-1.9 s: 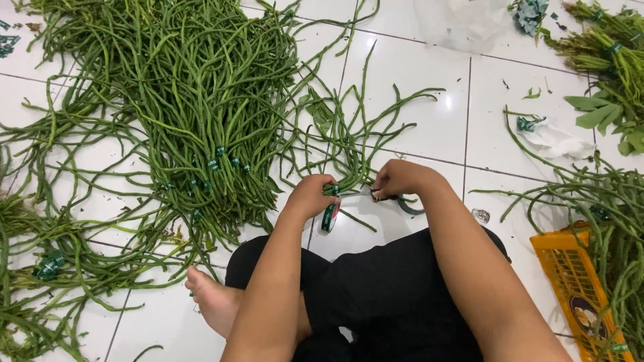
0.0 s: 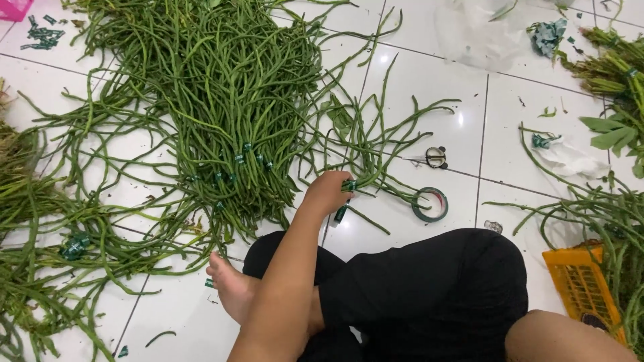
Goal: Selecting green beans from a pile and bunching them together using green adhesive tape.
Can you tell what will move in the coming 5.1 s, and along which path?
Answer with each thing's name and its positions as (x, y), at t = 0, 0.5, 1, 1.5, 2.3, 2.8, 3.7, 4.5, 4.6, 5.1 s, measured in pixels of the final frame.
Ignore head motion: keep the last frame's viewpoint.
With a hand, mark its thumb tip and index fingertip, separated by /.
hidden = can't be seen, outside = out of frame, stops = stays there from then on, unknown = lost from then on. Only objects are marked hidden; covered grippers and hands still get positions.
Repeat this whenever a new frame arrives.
green tape roll: (341, 211) (341, 211) (358, 198) (371, 204) (382, 200) hidden hidden (369, 188) (368, 187) (348, 189)
taped bunch of long beans: (366, 168) (368, 168) (358, 151) (361, 153) (313, 137) (336, 201) (182, 87) hidden hidden hidden
left hand: (350, 196)/(350, 183) (350, 195)/(351, 182) (356, 177)/(348, 168) (357, 176)/(354, 166) (306, 148)/(314, 156) (344, 210)/(347, 215) (173, 35)/(159, 50) (363, 177)/(332, 158) (370, 186)/(339, 166) (353, 183)/(353, 176)
right hand: (625, 351)/outside (431, 171)/(430, 170) (354, 187)/(364, 170) (354, 180)/(355, 181) (371, 187)/(368, 180) (371, 190)/(368, 184) (368, 195)/(366, 189) (369, 185)/(365, 180) (368, 183)/(363, 178) (360, 185)/(354, 183)

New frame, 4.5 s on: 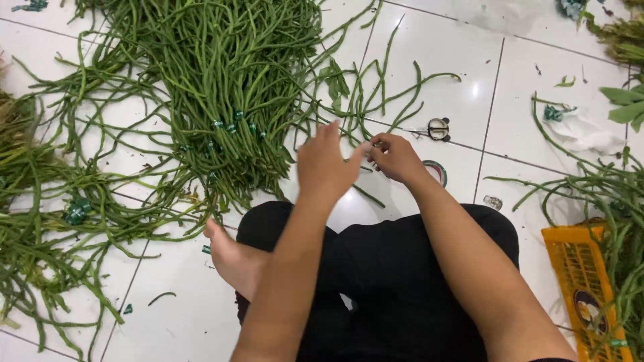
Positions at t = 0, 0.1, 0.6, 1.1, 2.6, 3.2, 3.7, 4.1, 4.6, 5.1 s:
green tape roll: (374, 154) (373, 152) (354, 148) (359, 144) (408, 113) stops
loose handful of long beans: hidden hidden hidden hidden (386, 138) (381, 141) (411, 148) (438, 144) (455, 145) (389, 88)
left hand: (364, 142)/(332, 121) (372, 151)/(341, 130) (355, 149)/(356, 142) (352, 147)/(353, 146) (383, 188)/(372, 175) (393, 168)/(379, 160) (412, 210)/(402, 219) (401, 222)/(394, 233) (379, 210)/(380, 221) (374, 149)/(380, 161)
right hand: (373, 151)/(369, 145) (372, 149)/(367, 144) (363, 151)/(357, 148) (362, 152)/(356, 148) (396, 165)/(397, 159) (377, 150)/(375, 147) (400, 109)/(393, 119) (446, 99)/(438, 122) (486, 78)/(479, 94) (425, 99)/(429, 89)

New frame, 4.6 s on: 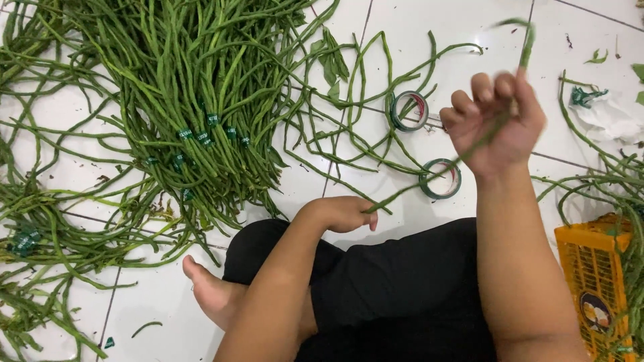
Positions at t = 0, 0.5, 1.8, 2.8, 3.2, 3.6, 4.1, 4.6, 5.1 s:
loose handful of long beans: (463, 156) (383, 73) (349, 93) (402, 140) (425, 168) (435, 149) (379, 86) (367, 87) (359, 93)
left hand: (368, 219)/(369, 230) (363, 153)/(370, 164) (339, 142)/(352, 143) (408, 197)/(396, 208) (413, 270)/(403, 287) (382, 218)/(375, 231) (330, 148)/(336, 160) (323, 147)/(325, 158) (307, 137)/(312, 146)
right hand: (515, 75)/(504, 98) (428, 91)/(433, 72) (374, 135)/(370, 130) (391, 94)/(368, 117) (436, 183)/(430, 198) (466, 81)/(442, 87) (400, 99)/(404, 93) (391, 157)/(391, 152) (407, 144)/(408, 141)

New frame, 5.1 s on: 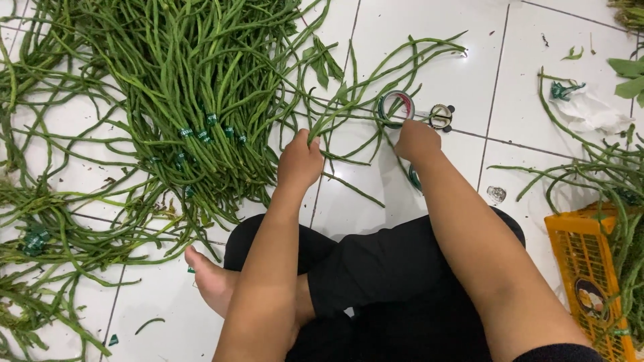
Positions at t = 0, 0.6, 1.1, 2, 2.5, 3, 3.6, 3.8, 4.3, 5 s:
loose handful of long beans: (357, 96) (355, 94) (355, 95) (355, 94) (354, 92) (352, 96) (370, 112) (386, 118) (432, 137) (442, 123)
left hand: (310, 137)/(315, 147) (309, 135)/(315, 146) (308, 135)/(315, 146) (308, 134)/(317, 148) (312, 135)/(319, 149) (331, 139)/(336, 147) (360, 145)/(346, 162) (384, 171)/(367, 183) (377, 208)/(368, 216) (372, 182)/(370, 202)
right hand: (405, 145)/(406, 143) (365, 162)/(360, 159) (368, 141)/(367, 137) (362, 142)/(358, 123) (373, 134)/(370, 129) (347, 137)/(354, 139) (368, 98)/(363, 119) (381, 80)/(361, 107) (478, 50)/(460, 56) (510, 51)/(500, 54)

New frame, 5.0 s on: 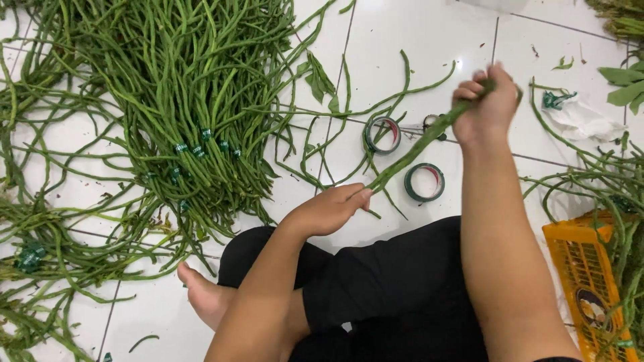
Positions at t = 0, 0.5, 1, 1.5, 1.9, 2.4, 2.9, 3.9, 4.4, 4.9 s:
loose handful of long beans: (433, 133) (310, 85) (309, 89) (307, 89) (304, 88) (315, 94) (331, 99) (379, 120) (349, 113) (347, 115)
left hand: (364, 192)/(363, 211) (313, 145)/(322, 154) (317, 141)/(323, 150) (310, 136)/(317, 148) (306, 132)/(315, 140) (317, 133)/(325, 132) (340, 137)/(349, 141) (336, 163)/(326, 168) (317, 163)/(307, 155) (316, 157)/(312, 166)
right hand: (498, 62)/(489, 64) (356, 130)/(355, 112) (349, 143)/(343, 117) (362, 121)/(357, 117) (405, 75)/(397, 69) (370, 95)/(371, 85) (372, 94)/(361, 103) (412, 62)/(402, 53) (394, 113)/(397, 115) (393, 156)/(385, 151)

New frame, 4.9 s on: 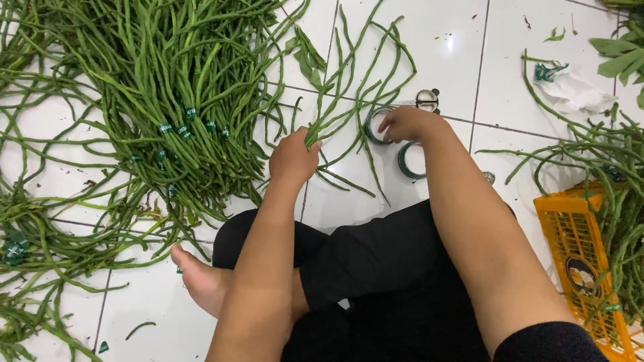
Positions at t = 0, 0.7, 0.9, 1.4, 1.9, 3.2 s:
green tape roll: (415, 160) (415, 160) (415, 160) (421, 161) (397, 140) (439, 145)
loose handful of long beans: (344, 96) (349, 99) (349, 99) (350, 108) (347, 108) (346, 112)
left hand: (314, 141)/(310, 150) (319, 139)/(316, 150) (318, 141)/(315, 151) (319, 152)/(316, 160) (319, 151)/(317, 154) (320, 168)/(309, 155)
right hand: (391, 138)/(383, 134) (446, 145)/(445, 140) (453, 150)/(452, 146) (437, 160)/(441, 156) (401, 129)/(391, 118) (443, 132)/(445, 124)

